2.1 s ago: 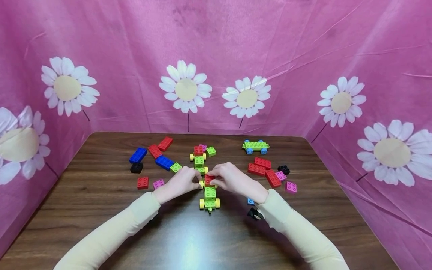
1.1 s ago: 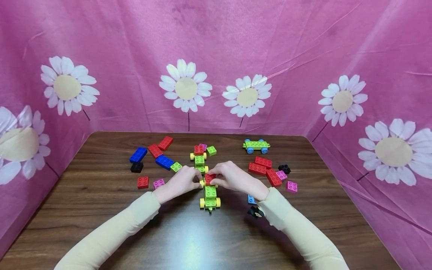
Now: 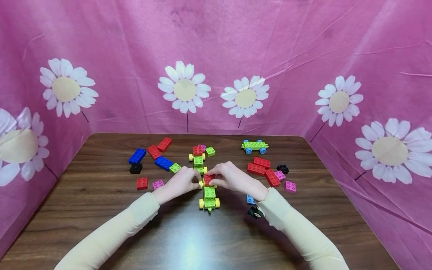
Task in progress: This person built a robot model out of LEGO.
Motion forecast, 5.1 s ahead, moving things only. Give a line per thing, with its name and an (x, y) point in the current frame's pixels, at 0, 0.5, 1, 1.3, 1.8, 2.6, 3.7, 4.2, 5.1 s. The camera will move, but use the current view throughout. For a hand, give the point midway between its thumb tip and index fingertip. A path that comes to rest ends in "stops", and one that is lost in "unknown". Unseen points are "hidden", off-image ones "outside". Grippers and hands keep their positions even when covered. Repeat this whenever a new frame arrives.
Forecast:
left hand: (205, 186) (205, 186) (204, 186) (205, 186) (204, 186) (204, 186) (209, 183) (211, 180) (212, 175)
right hand: (211, 181) (210, 181) (211, 181) (211, 181) (212, 181) (215, 181) (229, 181) (252, 194) (254, 207)

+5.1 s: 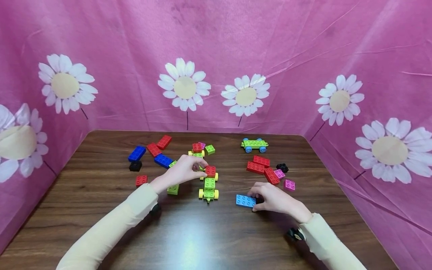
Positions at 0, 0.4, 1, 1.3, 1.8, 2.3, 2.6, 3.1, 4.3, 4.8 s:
small red square brick: (211, 172) (217, 168) (219, 163) (221, 160) (221, 152) stops
green brick car with yellow wheels: (209, 185) (217, 183) (219, 176) (221, 173) (221, 165) stops
light blue flat plate: (246, 201) (237, 205) (226, 209) (217, 208) (211, 203) (210, 201) stops
left hand: (211, 173) (217, 170) (221, 165) (223, 161) (223, 153) (219, 149) (200, 147) (165, 148) (155, 155) (158, 150)
right hand: (254, 206) (246, 209) (235, 212) (227, 211) (221, 207) (220, 205) stops

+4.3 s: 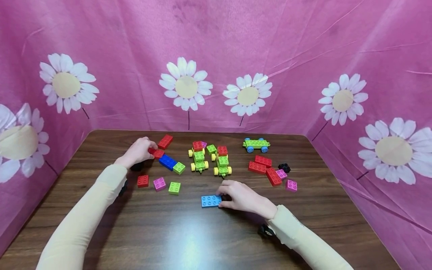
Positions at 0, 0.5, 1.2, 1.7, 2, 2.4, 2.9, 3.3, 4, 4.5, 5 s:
long red brick: (155, 152) (156, 148) (180, 170) (192, 186) (197, 190) (200, 192) stops
left hand: (157, 155) (159, 150) (184, 172) (199, 188) (203, 192) (207, 195) stops

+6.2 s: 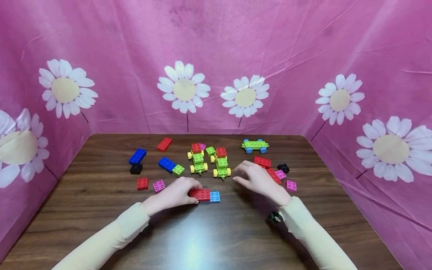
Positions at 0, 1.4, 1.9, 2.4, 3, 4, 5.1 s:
long red brick: hidden (242, 184) (228, 191) (220, 194) stops
right hand: (238, 177) (244, 186) (229, 193) (221, 197) stops

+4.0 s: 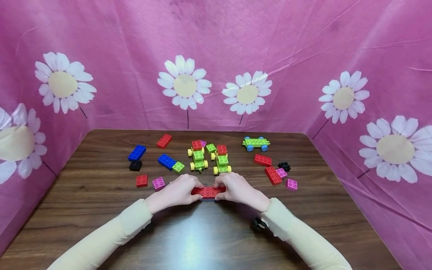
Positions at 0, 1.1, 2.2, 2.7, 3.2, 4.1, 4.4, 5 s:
light blue flat plate: (209, 199) (210, 199) (209, 200) (208, 200) (210, 201) (221, 200) stops
long red brick: (200, 192) (201, 192) (200, 192) (199, 193) (201, 194) (213, 194) stops
long red brick: (218, 192) (219, 192) (218, 192) (219, 193) (221, 194) (232, 193) stops
green brick car with yellow wheels and red top: (198, 157) (198, 157) (198, 157) (198, 157) (198, 157) (196, 163) (194, 167) (192, 177)
left hand: (206, 195) (208, 195) (207, 194) (199, 160) (198, 146) (196, 150) (195, 155) (194, 164)
right hand: (218, 196) (218, 197) (219, 196) (219, 197) (220, 197) (231, 196) stops

